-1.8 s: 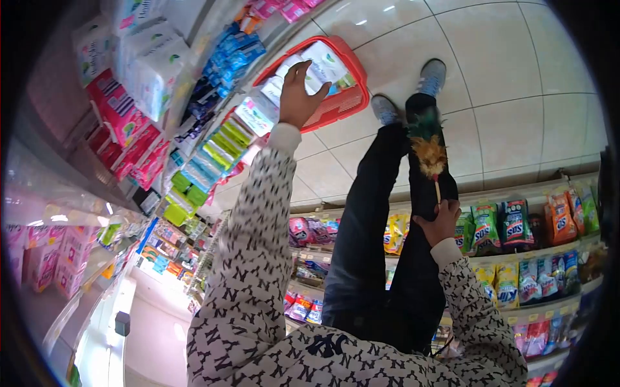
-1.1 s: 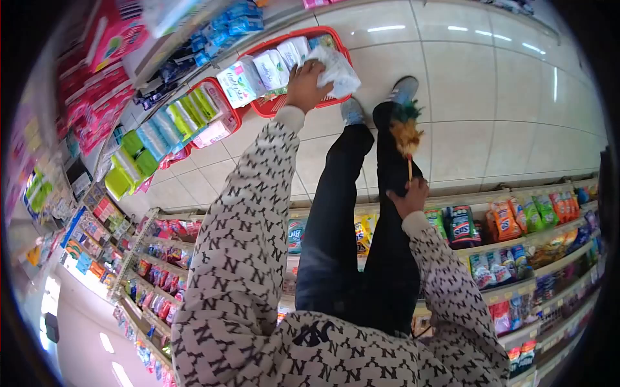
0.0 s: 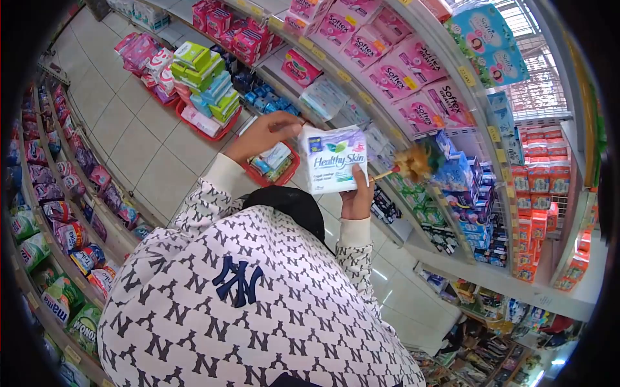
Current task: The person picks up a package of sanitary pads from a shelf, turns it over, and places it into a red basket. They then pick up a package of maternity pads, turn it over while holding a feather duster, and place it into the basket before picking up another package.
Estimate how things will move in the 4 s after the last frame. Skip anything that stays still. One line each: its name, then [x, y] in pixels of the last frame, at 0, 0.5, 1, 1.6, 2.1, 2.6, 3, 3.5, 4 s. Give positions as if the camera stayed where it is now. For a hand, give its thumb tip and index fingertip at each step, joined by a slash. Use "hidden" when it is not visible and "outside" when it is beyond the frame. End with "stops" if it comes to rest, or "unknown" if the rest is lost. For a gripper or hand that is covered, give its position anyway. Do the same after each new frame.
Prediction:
green and brown feather duster: [417, 162] [380, 134] [329, 144] [343, 149] [324, 138] [370, 120] [379, 127] [359, 133] [366, 134]
white Healthy Skin pad pack: [335, 160] [306, 156] [289, 152] [289, 158] [294, 164] [316, 162] [305, 157] [297, 146] [311, 168]
left hand: [298, 132]/[301, 119] [263, 128]/[301, 133] [255, 127]/[290, 129] [286, 166]/[293, 117] [290, 181]/[287, 112] [295, 134]/[290, 122] [276, 136]/[296, 139] [271, 133]/[286, 132] [286, 147]/[300, 145]
right hand: [354, 167]/[356, 165] [342, 168]/[327, 161] [351, 196]/[349, 199] [360, 201]/[360, 216] [354, 185]/[358, 196] [321, 175]/[331, 166] [349, 185]/[345, 184] [354, 197]/[351, 203] [351, 186]/[337, 190]

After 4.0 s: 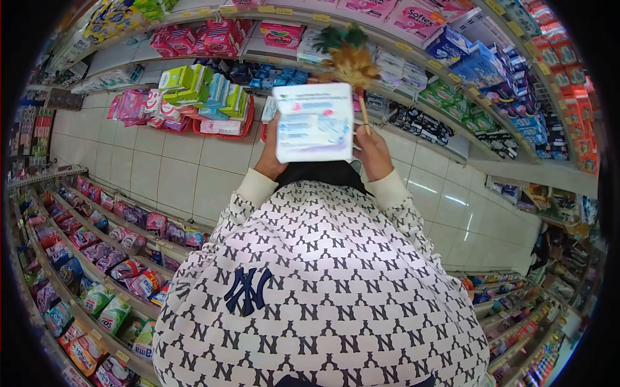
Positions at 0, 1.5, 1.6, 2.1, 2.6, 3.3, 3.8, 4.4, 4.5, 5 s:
green and brown feather duster: [351, 61] [364, 66] [367, 67] [395, 76] [362, 179] [356, 187] [357, 182] [355, 184] [355, 185] [350, 186]
white Healthy Skin pad pack: [314, 123] [280, 123] [300, 126] [324, 117] [346, 116] [402, 39] [408, 51] [405, 54] [405, 54] hidden
left hand: [277, 116]/[295, 105] [256, 123]/[280, 110] [268, 121]/[292, 111] [322, 124]/[307, 102] [345, 114]/[337, 104] [402, 40]/[400, 30] [399, 54]/[413, 42] [395, 72]/[402, 62] [365, 88]/[373, 82] [310, 137]/[324, 117]
right hand: [362, 123]/[352, 133] [343, 127]/[335, 130] [341, 125]/[329, 123] [349, 121]/[352, 124] [338, 200]/[351, 206] [341, 204]/[350, 209] [344, 202]/[354, 206] [342, 204]/[352, 208] stops

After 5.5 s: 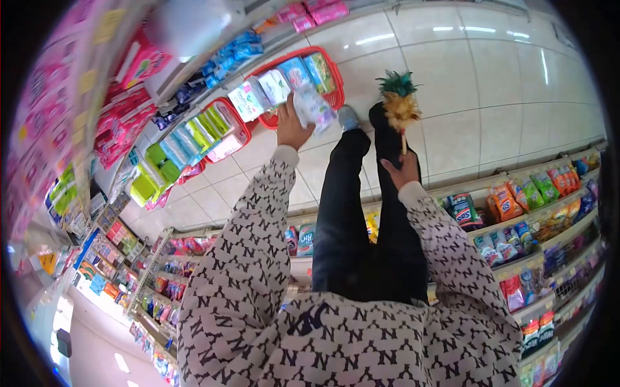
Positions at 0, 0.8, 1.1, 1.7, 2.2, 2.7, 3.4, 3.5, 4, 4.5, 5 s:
green and brown feather duster: [400, 104] hidden hidden [77, 317] [205, 278] [142, 256] hidden hidden [126, 340] [117, 285] [71, 311]
white Healthy Skin pad pack: [314, 106] [224, 274] [246, 296] [208, 245] [176, 277] [182, 310] [206, 334] [213, 326] [194, 245] [172, 216] [154, 237]
left hand: [313, 124]/[290, 92] [178, 324]/[159, 252] [186, 327]/[178, 266] [191, 305]/[170, 262] [190, 334]/[155, 292] [218, 338]/[154, 340] [173, 347]/[178, 320] [174, 351]/[184, 324] [171, 290]/[170, 262] [158, 263]/[148, 238] [156, 290]/[146, 268]
right hand: [382, 161]/[401, 157] [244, 360]/[250, 324] [252, 379]/[246, 335] [223, 363]/[243, 348] [296, 327]/[315, 313] [252, 337]/[304, 322] outside [225, 379]/[196, 359] outside/[267, 369] [212, 342]/[242, 328] outside/[280, 362]

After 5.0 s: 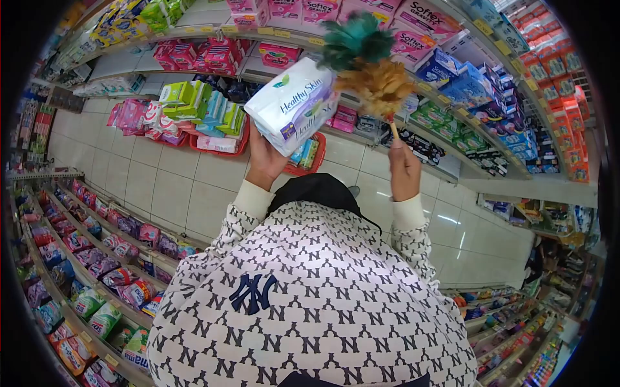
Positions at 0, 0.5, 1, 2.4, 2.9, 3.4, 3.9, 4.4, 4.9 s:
green and brown feather duster: [373, 77] [395, 50] [343, 118] [356, 203] [363, 206] stops
white Healthy Skin pad pack: [293, 104] [327, 152] [293, 142] [419, 119] [405, 110] stops
left hand: [253, 116]/[281, 103] [302, 132]/[324, 134] [271, 127]/[292, 125] [418, 126]/[430, 109] [407, 119]/[422, 107] [410, 126]/[422, 114] [408, 126]/[419, 117] [405, 125]/[417, 112] [418, 114]/[419, 107]
right hand: [389, 145]/[387, 148] [384, 123]/[380, 131] [382, 164]/[385, 177] [337, 227]/[349, 228] [348, 225]/[355, 230] stops

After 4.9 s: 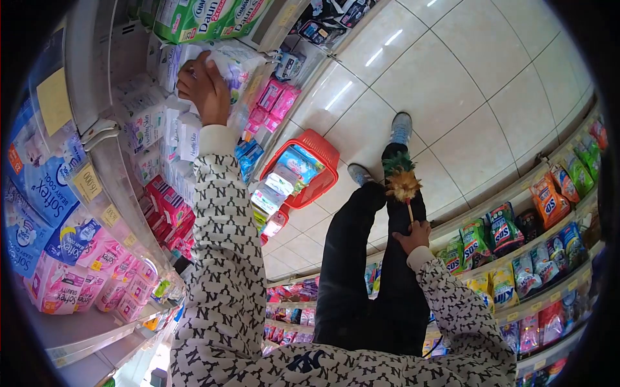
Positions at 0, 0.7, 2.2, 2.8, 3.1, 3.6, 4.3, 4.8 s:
green and brown feather duster: [403, 181] [403, 182] [295, 212] [181, 349] [218, 356] [180, 331] [227, 343] [182, 319]
white Healthy Skin pad pack: [232, 70] [219, 76] stops
white Healthy Skin pad pack: [279, 184] [279, 184] [285, 222] [226, 355] [222, 348] [218, 350] [211, 354] [215, 345]
left hand: [217, 62]/[205, 52] [195, 48]/[179, 45] [294, 226]/[255, 220] [231, 363]/[218, 337] [225, 355]/[214, 339] [229, 356]/[215, 337] [234, 355]/[216, 353] [225, 351]/[218, 342]
right hand: [397, 236]/[411, 231] [397, 235]/[413, 232] [322, 264]/[325, 251] [227, 363]/[229, 351] [251, 385]/[260, 381] [224, 356]/[236, 351] [235, 369]/[245, 364] [222, 344]/[242, 343]

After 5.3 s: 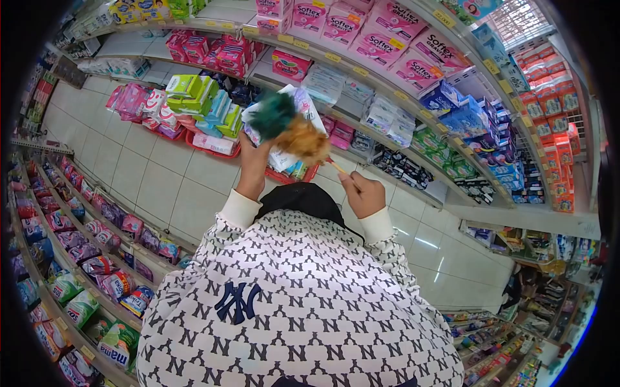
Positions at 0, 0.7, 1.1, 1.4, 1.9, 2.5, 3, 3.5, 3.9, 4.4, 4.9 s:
green and brown feather duster: [293, 132] [296, 158] [350, 105] [341, 110] [409, 98] [387, 116] [372, 128] [448, 166] [386, 205] [341, 217] [342, 217]
white Healthy Skin pad pack: [287, 124] [299, 117] [297, 139] [296, 142] [351, 141] [303, 147] [336, 174] [382, 166] [386, 168] [419, 111] [414, 91]
left hand: [274, 133]/[259, 124] [266, 129]/[297, 130] [276, 137]/[298, 127] [264, 131]/[291, 130] [278, 123]/[303, 112] [275, 135]/[298, 134] [314, 145]/[329, 146] [375, 170]/[362, 137] [385, 172]/[382, 159] [419, 117]/[421, 99] [412, 91]/[423, 80]
right hand: [352, 171]/[355, 179] [352, 181]/[361, 189] [379, 160]/[385, 175] [369, 162]/[376, 178] [374, 149]/[370, 143] [401, 173]/[397, 179] [357, 171]/[342, 163] [384, 176]/[399, 174] [366, 216]/[358, 220] [334, 232]/[328, 238] [337, 232]/[332, 239]

